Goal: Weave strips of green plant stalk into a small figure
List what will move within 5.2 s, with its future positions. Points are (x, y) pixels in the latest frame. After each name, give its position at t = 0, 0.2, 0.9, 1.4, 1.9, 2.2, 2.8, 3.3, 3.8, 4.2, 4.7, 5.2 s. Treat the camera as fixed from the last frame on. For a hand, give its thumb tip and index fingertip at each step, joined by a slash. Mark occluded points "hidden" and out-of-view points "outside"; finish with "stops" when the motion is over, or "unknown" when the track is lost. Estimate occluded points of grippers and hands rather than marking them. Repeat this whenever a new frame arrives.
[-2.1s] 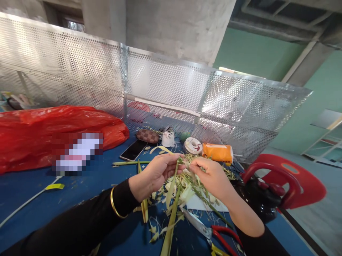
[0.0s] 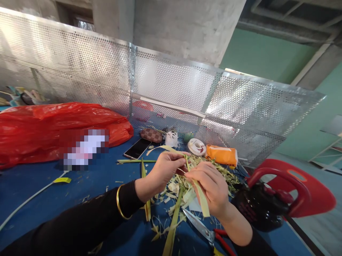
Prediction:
woven green leaf-strip figure: (187, 163) (186, 163) (181, 165) (187, 169) (195, 176) (195, 175) (192, 169) (191, 171) (188, 174) (188, 173) (191, 166) (184, 159)
left hand: (189, 161)/(193, 159) (190, 161)/(194, 157) (186, 158)/(189, 153) (202, 179)/(201, 181) (206, 191)/(204, 196) (207, 191)/(206, 197) (196, 165)/(194, 171) (195, 172)/(192, 175) (201, 187)/(201, 190) (200, 191)/(200, 191) (192, 164)/(195, 167) (194, 161)/(191, 152)
right hand: (194, 176)/(185, 178) (192, 179)/(183, 182) (181, 181)/(178, 185) (194, 166)/(190, 165) (190, 168)/(195, 173) (190, 164)/(193, 170) (195, 171)/(195, 176) (197, 166)/(196, 172) (186, 171)/(187, 172) (187, 170)/(191, 175) (203, 158)/(200, 162) (182, 171)/(181, 177)

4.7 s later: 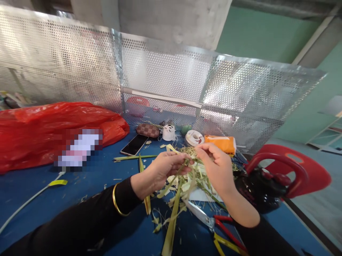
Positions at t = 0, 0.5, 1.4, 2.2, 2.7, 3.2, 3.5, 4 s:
woven green leaf-strip figure: (187, 159) (179, 153) (181, 154) (183, 156) (181, 156) (181, 156) (181, 155) (180, 152)
left hand: (188, 156)/(191, 159) (189, 154)/(186, 144) (186, 153)/(184, 146) (187, 149)/(188, 153) (183, 147)/(183, 155) (185, 150)/(185, 150) (186, 149)/(186, 151) (185, 147)/(185, 148)
right hand: (198, 150)/(196, 154) (178, 164)/(177, 170) (182, 170)/(183, 175) (184, 166)/(184, 171) (182, 168)/(184, 173) (183, 168)/(182, 172) (182, 171)/(183, 176) (181, 173)/(183, 179)

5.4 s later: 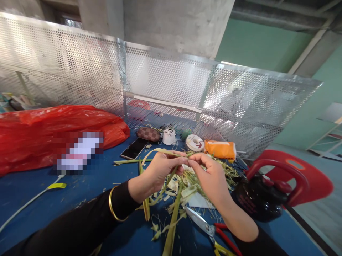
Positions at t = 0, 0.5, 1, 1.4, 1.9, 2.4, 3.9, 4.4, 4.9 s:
woven green leaf-strip figure: (186, 158) (187, 158) (188, 160) (187, 158) (188, 161) (182, 166) (185, 166) stops
left hand: (190, 161)/(188, 158) (188, 160)/(188, 159) (189, 161)/(189, 160) (187, 158)/(186, 158) (190, 161)/(189, 165) (190, 177)/(188, 178) (190, 175)/(192, 178) (187, 159)/(188, 163) (188, 168)/(188, 172)
right hand: (190, 160)/(189, 165) (194, 160)/(194, 166) (192, 161)/(192, 167) (191, 160)/(191, 168) (193, 160)/(191, 163) (186, 166)/(185, 168) (188, 163)/(187, 166) (191, 165)/(193, 172) (194, 164)/(196, 173)

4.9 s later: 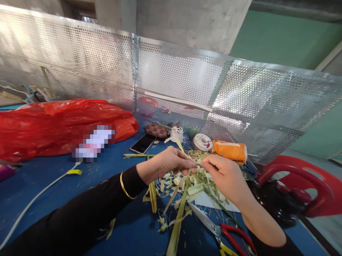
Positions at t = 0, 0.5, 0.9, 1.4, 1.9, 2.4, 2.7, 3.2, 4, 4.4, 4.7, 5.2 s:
woven green leaf-strip figure: (196, 164) (196, 164) (195, 167) (188, 163) (183, 155) (188, 160) (193, 158) (194, 157) (194, 158) (198, 160) stops
left hand: (198, 165)/(196, 169) (199, 164)/(196, 170) (206, 186)/(205, 191) (193, 159)/(189, 162) (185, 153)/(189, 152) (193, 161)/(196, 160) (191, 154)/(195, 156) (187, 156)/(191, 156) (192, 154)/(193, 158) (199, 161)/(199, 168) (198, 160)/(195, 162) (197, 163)/(199, 161)
right hand: (203, 162)/(205, 172) (207, 159)/(203, 161) (192, 164)/(193, 170) (191, 174)/(187, 176) (181, 185)/(178, 179) (182, 177)/(178, 175) (201, 159)/(200, 160) (198, 156)/(207, 149) (201, 163)/(193, 161) (202, 157)/(200, 161) (200, 158)/(200, 164) (202, 157)/(202, 164)

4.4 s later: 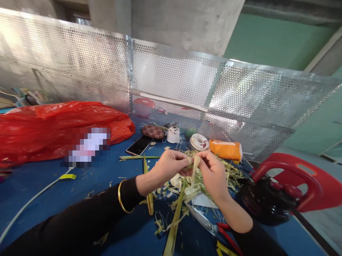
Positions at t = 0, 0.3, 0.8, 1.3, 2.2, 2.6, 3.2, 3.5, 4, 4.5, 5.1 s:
woven green leaf-strip figure: (193, 160) (193, 161) (195, 160) (195, 161) (193, 160) (194, 164) (191, 158) (192, 159) (194, 161) (192, 159) (195, 171)
left hand: (194, 162)/(194, 169) (193, 161)/(191, 162) (193, 164)/(194, 162) (200, 165)/(192, 168) (197, 169)/(191, 168) (194, 172)/(191, 172) (191, 159)/(185, 160) (191, 161)/(186, 160) (192, 162)/(186, 161) (190, 159)/(185, 159) (196, 178)/(197, 176)
right hand: (197, 157)/(195, 161) (195, 159)/(195, 164) (197, 157)/(198, 164) (196, 158)/(196, 163) (192, 157)/(194, 165) (197, 153)/(194, 160) (197, 167)/(193, 158) (203, 165)/(197, 159) (209, 150)/(210, 160) (201, 160)/(207, 170) (192, 162)/(193, 169)

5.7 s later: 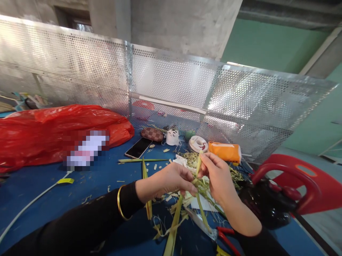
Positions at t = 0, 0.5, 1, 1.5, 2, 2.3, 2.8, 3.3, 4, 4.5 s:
woven green leaf-strip figure: (196, 181) (197, 187) (197, 183) (197, 183) (190, 163) (189, 164) (182, 159) (182, 158) (181, 156) (184, 158)
left hand: (200, 195)/(194, 192) (197, 202)/(198, 205) (200, 195)/(197, 199) (207, 194)/(199, 199) (194, 163)/(193, 166) (193, 162)/(190, 165) (189, 157)/(186, 160) (188, 161)/(186, 160) (184, 155)/(184, 151) (190, 162)/(189, 158)
right hand: (200, 153)/(203, 165) (195, 156)/(202, 166) (202, 152)/(204, 159) (199, 153)/(200, 158) (192, 166)/(192, 169) (197, 162)/(197, 168) (191, 167)/(189, 171) (182, 170)/(183, 179) (179, 177)/(183, 190) (189, 162)/(189, 169)

